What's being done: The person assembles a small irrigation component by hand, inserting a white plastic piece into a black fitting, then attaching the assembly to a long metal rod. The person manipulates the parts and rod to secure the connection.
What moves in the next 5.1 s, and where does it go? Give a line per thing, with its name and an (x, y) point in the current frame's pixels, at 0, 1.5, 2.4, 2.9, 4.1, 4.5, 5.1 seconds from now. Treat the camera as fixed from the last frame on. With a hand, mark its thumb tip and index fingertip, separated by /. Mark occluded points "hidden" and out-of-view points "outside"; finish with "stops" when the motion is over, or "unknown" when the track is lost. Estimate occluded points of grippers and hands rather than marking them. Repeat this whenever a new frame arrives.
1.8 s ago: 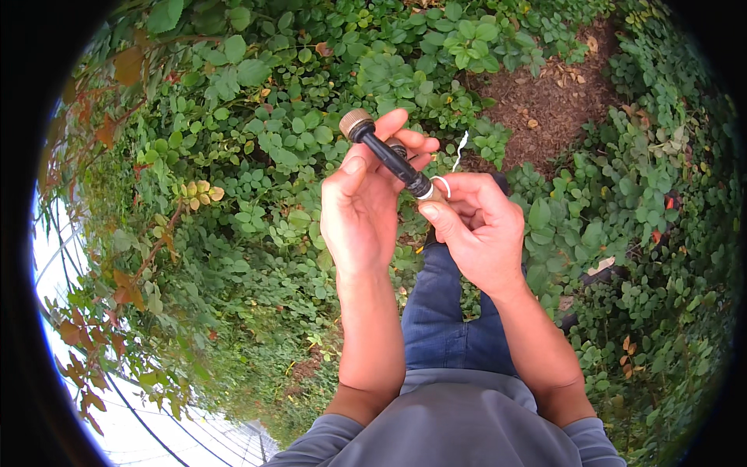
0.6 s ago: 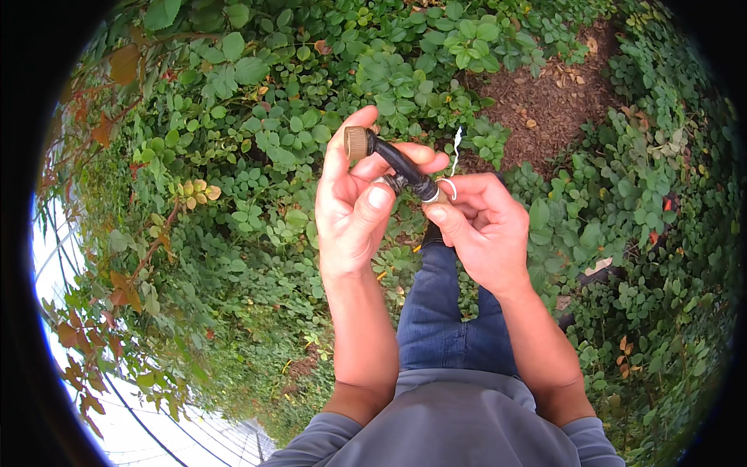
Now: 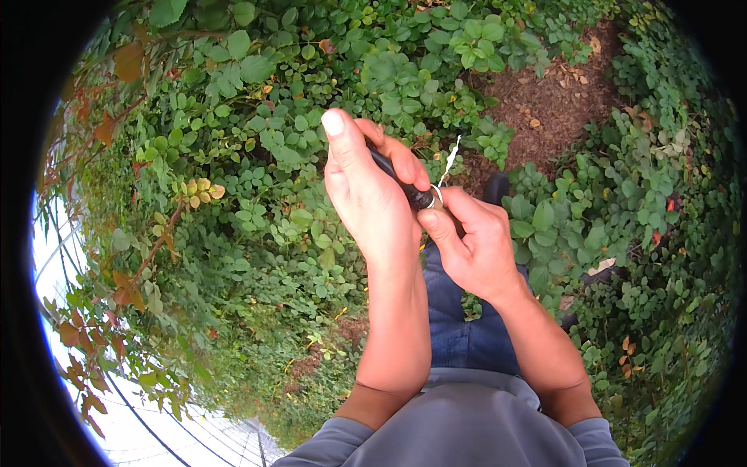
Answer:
long metal spray rod with green grip: (438, 207) (428, 215) (431, 222) (436, 224) (484, 263) (504, 280) (483, 251)
black two-branch nozzle fitting: (405, 187) (388, 211) (393, 217) (389, 202) (413, 179) (451, 161) (407, 126)
white tape strip: (449, 163) (438, 173) (439, 178) (436, 185) (511, 125) (440, 137) (307, 333)
brass nozzle cap: hidden hidden hidden hidden (380, 133) (427, 110) (385, 97)
left hand: (321, 115)/(378, 137) (303, 114)/(353, 169) (278, 155)/(350, 173) (308, 117)/(366, 157) (400, 166)/(396, 111) (497, 171)/(484, 141) (431, 138)/(436, 130)
right hand: (421, 212)/(432, 211) (413, 231)/(434, 235) (408, 239)/(428, 237) (427, 227)/(428, 232) (575, 178)/(536, 206) (550, 129)/(508, 138) (386, 328)/(384, 340)

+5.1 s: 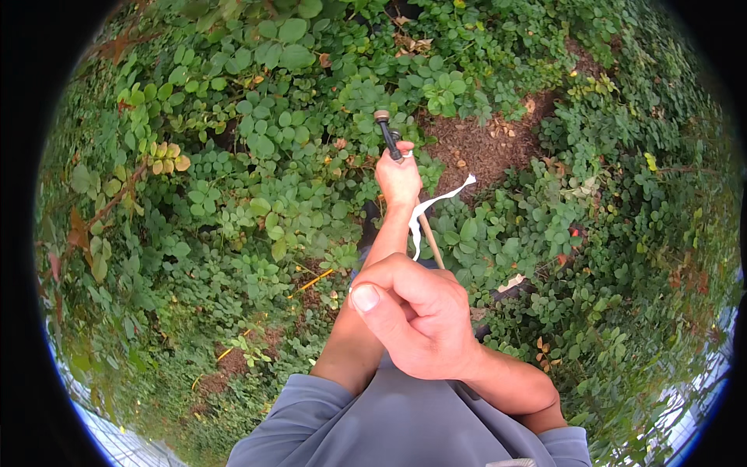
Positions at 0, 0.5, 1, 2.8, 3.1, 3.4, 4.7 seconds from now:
long metal spray rod with green grip: (432, 243) (478, 272) (505, 296) (522, 287) (522, 266) (525, 273) (521, 289)
black two-branch nozzle fitting: (391, 141) (436, 147) (479, 154) (547, 238) (525, 205) (531, 211) (550, 256)
white tape strip: (427, 204) (590, 238) (539, 317) (491, 304) stops
brass nozzle cap: (382, 116) (429, 118) (479, 121) (559, 203) (537, 161) (543, 167) (603, 251)
left hand: (406, 154)/(411, 149) (453, 180)/(452, 169) (493, 194)/(489, 171) (578, 255)/(571, 225) (533, 279)/(527, 261) (535, 276)/(528, 267) (595, 276)/(618, 226)
right hand: (444, 222)/(435, 235) (611, 275)/(602, 282) (518, 357)/(519, 352) (507, 281)/(496, 284) (523, 280)/(509, 284) (526, 284)/(510, 290) (512, 290)/(513, 288)

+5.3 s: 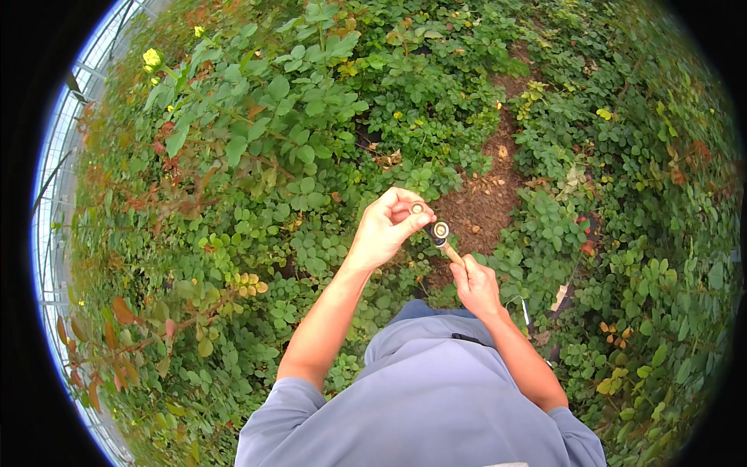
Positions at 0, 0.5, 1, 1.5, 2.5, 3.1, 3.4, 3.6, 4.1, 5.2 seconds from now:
long metal spray rod with green grip: (459, 262) (460, 257) (463, 256) (455, 261) (432, 259) (433, 256) (441, 246) stops
black two-branch nozzle fitting: (432, 231) (437, 227) (439, 225) (425, 228) (411, 233) (413, 228) (427, 217) (412, 213) stops
brass nozzle cap: (417, 209) (420, 207) (415, 209) (400, 213) (373, 216) (366, 208) (362, 216) (370, 216) hidden hidden
small black nozzle insert: hidden hidden hidden hidden hidden hidden (412, 207) (383, 203) (383, 203) (389, 200)
left hand: (424, 213)/(425, 202) (428, 219)/(425, 200) (419, 221)/(419, 203) (408, 219)/(406, 208) (382, 217)/(380, 208) (366, 211)/(370, 208) (370, 207)/(377, 200) (386, 209)/(387, 198) (380, 208)/(384, 199) (382, 201)/(392, 197)
right hand: (452, 267)/(460, 272) (454, 265)/(462, 270) (462, 266)/(467, 258) (455, 268)/(457, 264) (431, 268)/(433, 258) (431, 264)/(431, 256) (440, 255)/(437, 250) stops

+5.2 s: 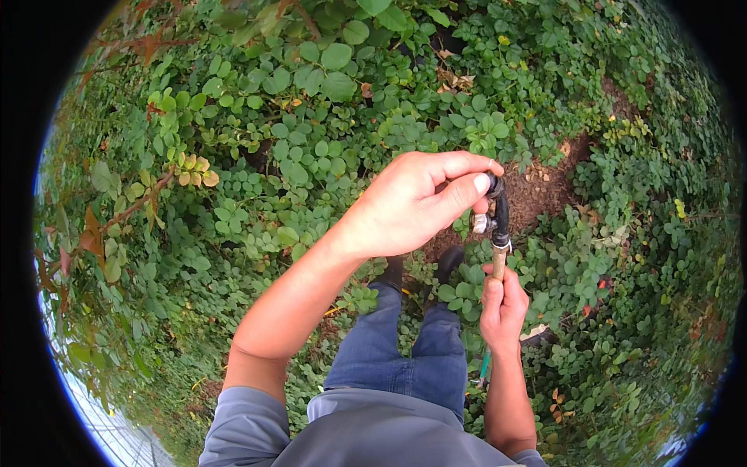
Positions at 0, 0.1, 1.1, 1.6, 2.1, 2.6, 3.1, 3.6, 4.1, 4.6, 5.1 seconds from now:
long metal spray rod with green grip: (498, 269) (499, 271) (494, 275) (488, 279) (485, 279) (481, 287) (471, 288) (461, 290) (453, 292) (451, 286) (447, 294)
black two-branch nozzle fitting: (501, 212) (501, 213) (495, 221) (488, 230) (483, 232) (478, 244) (465, 250) (450, 251) (440, 256) (436, 243) (430, 251)
left hand: (483, 180)/(495, 176) (480, 178)/(500, 175) (472, 201)/(485, 193) (462, 222)/(461, 206) (456, 215)/(448, 201) (458, 230)/(448, 214) (430, 233)/(430, 208) (400, 232)/(414, 215) (388, 236)/(404, 221) (422, 228)/(417, 224) (409, 241)/(406, 232)
right hand: (489, 281)/(486, 269) (490, 282)/(486, 270) (484, 285)/(477, 276) (478, 289)/(469, 281) (478, 288)/(467, 282) (475, 295)/(462, 294) (466, 299)/(454, 297) (457, 301)/(445, 300) (450, 303)/(440, 301) (447, 299)/(442, 295) (443, 304)/(438, 300)

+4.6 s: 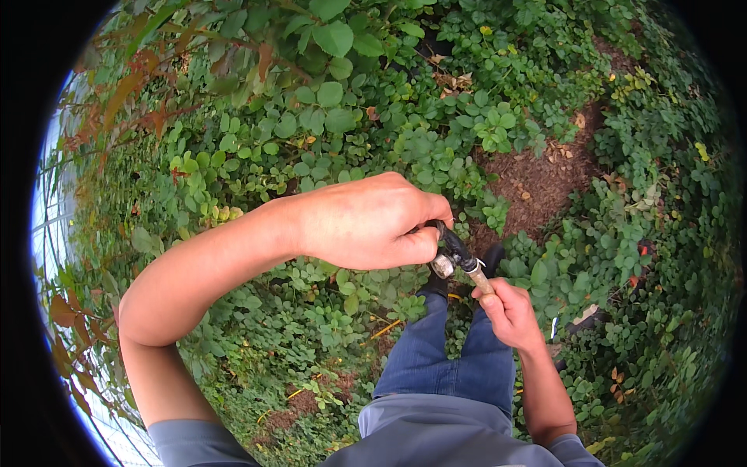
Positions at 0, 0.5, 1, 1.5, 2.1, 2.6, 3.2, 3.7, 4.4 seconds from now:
long metal spray rod with green grip: (483, 284) (480, 292) (490, 284) (500, 282) (506, 276) (507, 265) (513, 297) (493, 304) (474, 260)
black two-branch nozzle fitting: (456, 246) (452, 255) (465, 247) (478, 241) (486, 232) (479, 216) (427, 183) (426, 160) (455, 152)
small black nozzle insert: hidden hidden (443, 230) (457, 224) (464, 213) (453, 180) (464, 160) (472, 152) (482, 143)
left hand: (431, 237)/(429, 234) (421, 251)/(420, 243) (431, 244)/(454, 228) (453, 233)/(469, 207) (463, 218)/(476, 196) (436, 175)/(460, 169) (453, 159)/(468, 156) (450, 139)/(460, 138) (472, 140)/(488, 138)
right hand: (481, 297)/(476, 294) (478, 303)/(473, 300) (489, 297)/(484, 294) (496, 295)/(491, 292) (502, 288)/(500, 283) (502, 278)/(501, 273) (530, 292)/(540, 280) (526, 373)/(536, 368) (526, 369)/(535, 361)

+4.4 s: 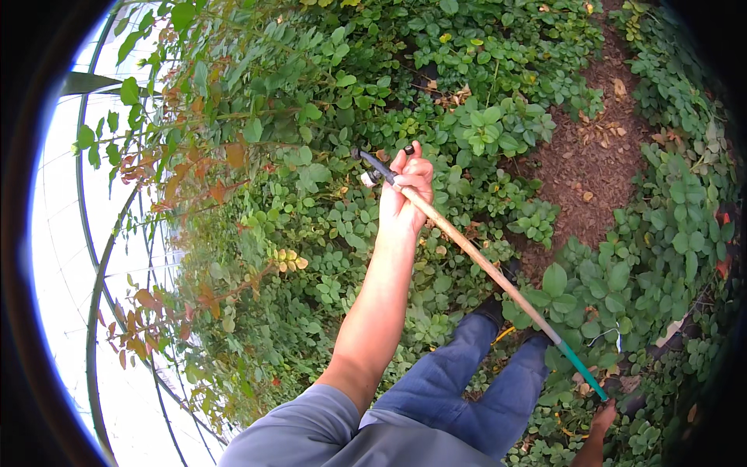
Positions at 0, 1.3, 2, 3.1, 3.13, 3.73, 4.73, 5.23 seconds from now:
long metal spray rod with green grip: (500, 278) (504, 272) (508, 269) (487, 225) (487, 226) (488, 238) (483, 238) (478, 237)
black two-branch nozzle fitting: (379, 168) (391, 154) (398, 149) (459, 158) (460, 158) (459, 154) (453, 150) (449, 157)
small black nozzle insert: (409, 149) (423, 139) (429, 135) (392, 161) (389, 162) (395, 180) (394, 157) (394, 163)
left hand: (397, 151)/(411, 142) (411, 139)/(427, 131) (418, 136)/(433, 129) (387, 168)/(396, 155) (385, 167)/(394, 154) (388, 168)/(399, 157) (393, 161)/(396, 145) (394, 172)/(400, 154)
right hand: (602, 409)/(615, 398) (606, 405)/(607, 403) (606, 404)/(611, 398) (485, 240)/(488, 247) (485, 238)/(488, 245) (483, 241)/(487, 248) (479, 233)/(484, 244) (473, 238)/(480, 243)

